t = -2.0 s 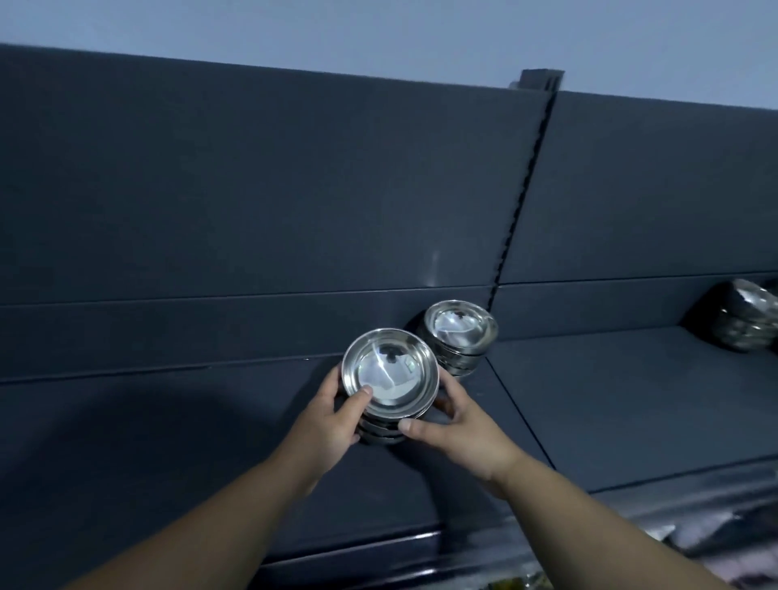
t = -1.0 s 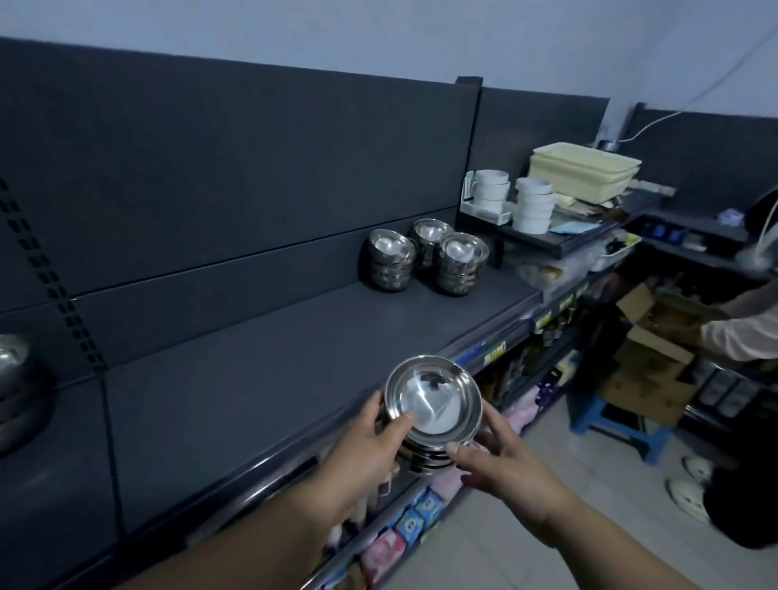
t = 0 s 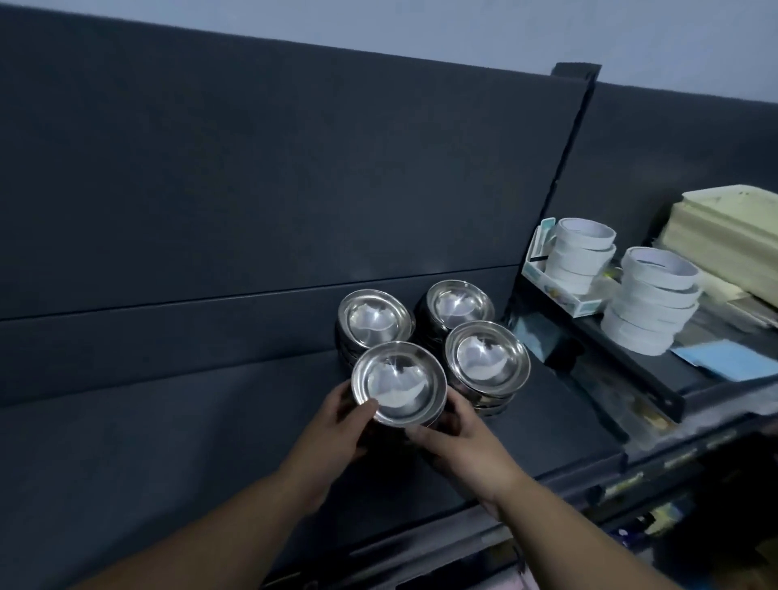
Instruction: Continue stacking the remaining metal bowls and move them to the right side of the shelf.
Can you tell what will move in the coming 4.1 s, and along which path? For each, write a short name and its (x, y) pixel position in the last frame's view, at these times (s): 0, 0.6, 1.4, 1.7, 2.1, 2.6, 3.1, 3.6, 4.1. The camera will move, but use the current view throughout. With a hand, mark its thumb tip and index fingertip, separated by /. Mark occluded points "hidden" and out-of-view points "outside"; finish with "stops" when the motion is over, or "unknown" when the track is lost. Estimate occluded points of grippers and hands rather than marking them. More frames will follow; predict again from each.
stack of steel bowls: outside outside outside outside outside outside outside outside (208, 577)
left hand: (376, 397)/(369, 377) (363, 408)/(359, 402) outside unknown
right hand: (404, 434)/(423, 385) (401, 464)/(423, 441) outside outside outside outside outside outside outside/(217, 567)

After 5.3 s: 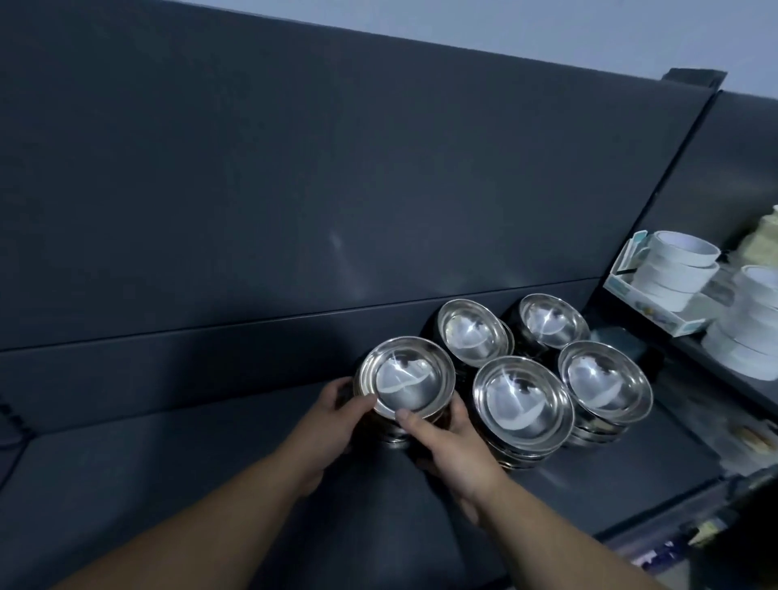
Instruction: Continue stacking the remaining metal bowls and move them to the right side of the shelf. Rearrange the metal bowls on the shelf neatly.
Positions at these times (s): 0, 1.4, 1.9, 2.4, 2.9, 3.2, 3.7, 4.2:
stack of steel bowls: (405, 388) (118, 583) outside outside stops
left hand: (378, 392)/(365, 379) outside outside outside outside outside outside outside
right hand: (390, 417)/(421, 380) outside/(152, 564) (168, 577)/outside (140, 570)/(141, 585) (130, 563)/(141, 536) (130, 568)/(148, 537) (152, 551)/(149, 554) (143, 572)/(160, 527)

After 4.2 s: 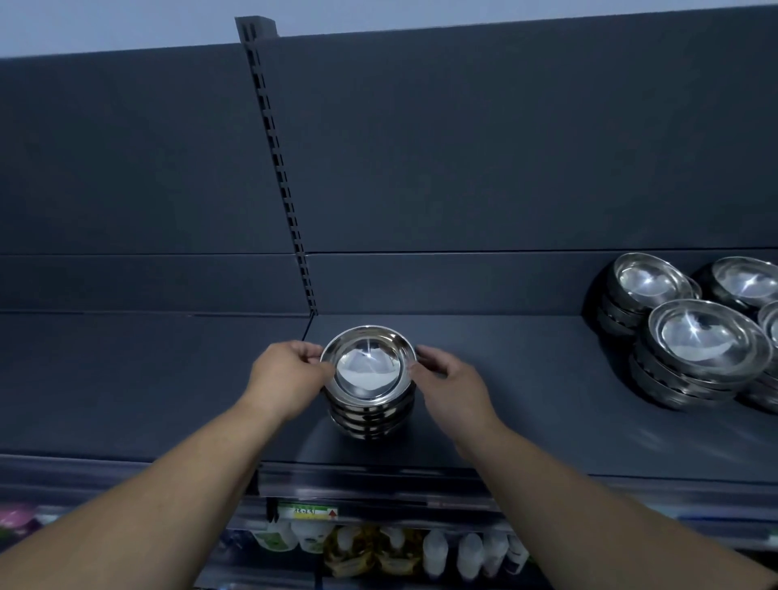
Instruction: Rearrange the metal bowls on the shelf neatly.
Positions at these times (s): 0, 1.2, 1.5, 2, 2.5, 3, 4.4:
stack of steel bowls: (368, 378) (370, 380) (369, 380) (371, 380) (371, 380) (349, 376) (318, 377)
left hand: (328, 369)/(330, 359) (339, 358)/(340, 377) (322, 368)/(345, 378) (323, 359)/(336, 361) (323, 355)/(332, 356) (305, 351)/(313, 338) (507, 373)/(489, 335)
right hand: (408, 357)/(410, 345) (410, 358)/(400, 358) (412, 361)/(399, 357) (412, 355)/(404, 349) (411, 356)/(412, 343) (378, 354)/(373, 342) (607, 384)/(621, 365)

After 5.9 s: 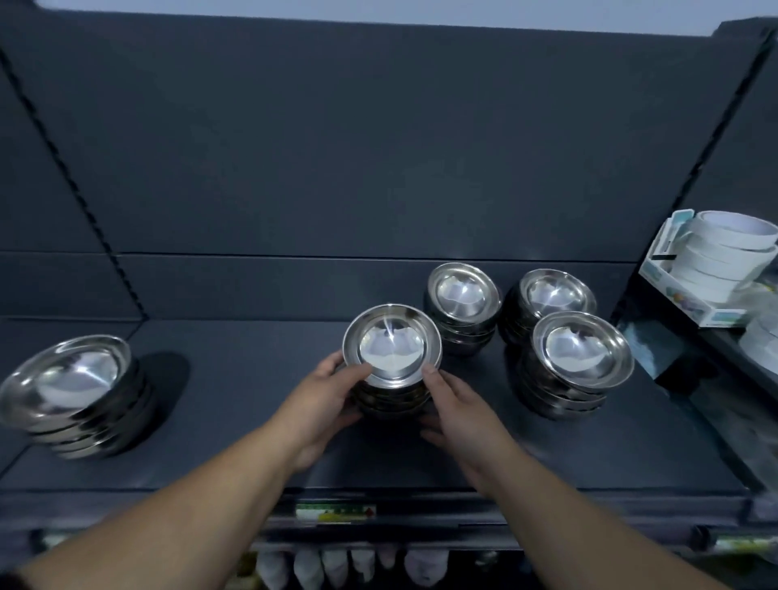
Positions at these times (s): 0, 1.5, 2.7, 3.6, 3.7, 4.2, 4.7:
stack of steel bowls: (391, 358) (235, 390) (231, 388) (235, 387) (238, 387) (244, 385) (234, 386)
left hand: (373, 365)/(373, 353) (189, 389)/(212, 367) (209, 431)/(189, 349) (212, 429)/(196, 350) (210, 444)/(199, 360) (219, 441)/(204, 376) (211, 428)/(199, 357)
right hand: (422, 365)/(416, 367) (264, 392)/(265, 411) (233, 409)/(275, 374) (233, 423)/(282, 361) (232, 438)/(285, 367) (250, 435)/(292, 374) (241, 425)/(285, 360)

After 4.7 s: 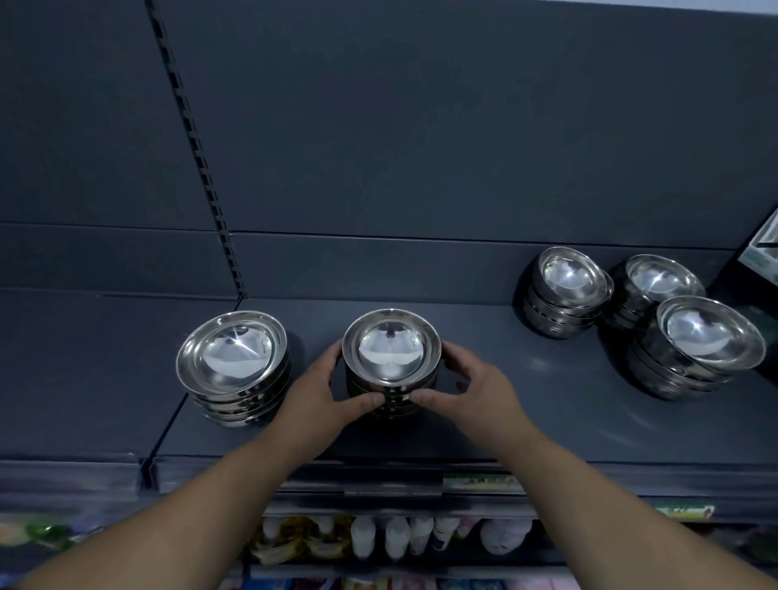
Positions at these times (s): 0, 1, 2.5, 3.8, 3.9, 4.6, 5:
stack of steel bowls: (390, 360) (391, 360) (390, 358) (372, 361) stops
stack of steel bowls: (699, 347) (699, 347) (699, 347) (699, 347) (699, 347) (698, 348) (613, 350)
left hand: (382, 398)/(355, 332) (382, 398)/(353, 331) (383, 413)/(349, 341) (617, 366)/(592, 317) (649, 367)/(613, 322) (697, 355)/(662, 332) (610, 377)/(586, 346)
right hand: (409, 396)/(432, 337) (416, 391)/(433, 332) (413, 366)/(419, 351) (744, 337)/(755, 323) (765, 342)/(777, 328) (739, 346)/(705, 352) (659, 344)/(618, 353)

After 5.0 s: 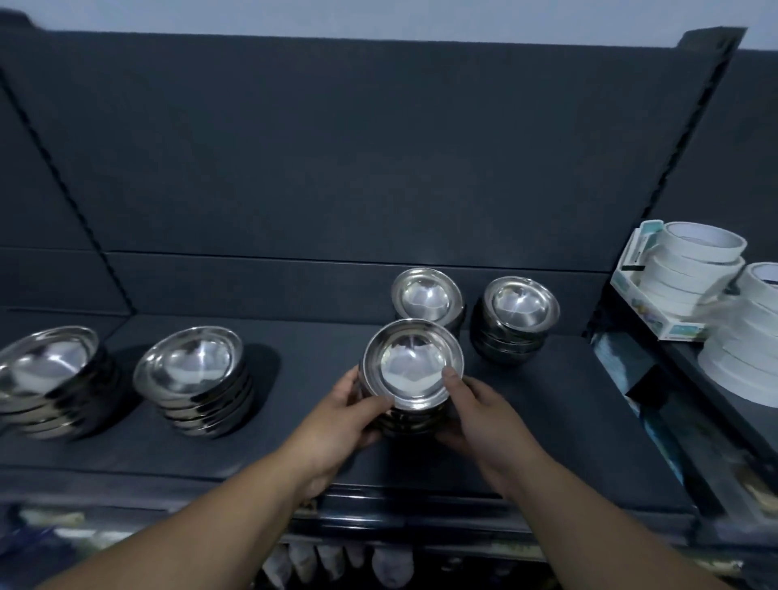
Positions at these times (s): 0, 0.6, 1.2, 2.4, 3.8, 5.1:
stack of steel bowls: (412, 373) (338, 374) (340, 373) (338, 373) (331, 375) (331, 374)
left hand: (395, 401)/(388, 369) (317, 400)/(312, 367) (326, 417)/(294, 338) (330, 424)/(297, 351) (326, 436)/(305, 371) (329, 422)/(291, 347)
right hand: (439, 368)/(433, 376) (357, 373)/(364, 377) (353, 418)/(373, 348) (353, 420)/(377, 347) (372, 371)/(353, 392) (342, 401)/(379, 363)

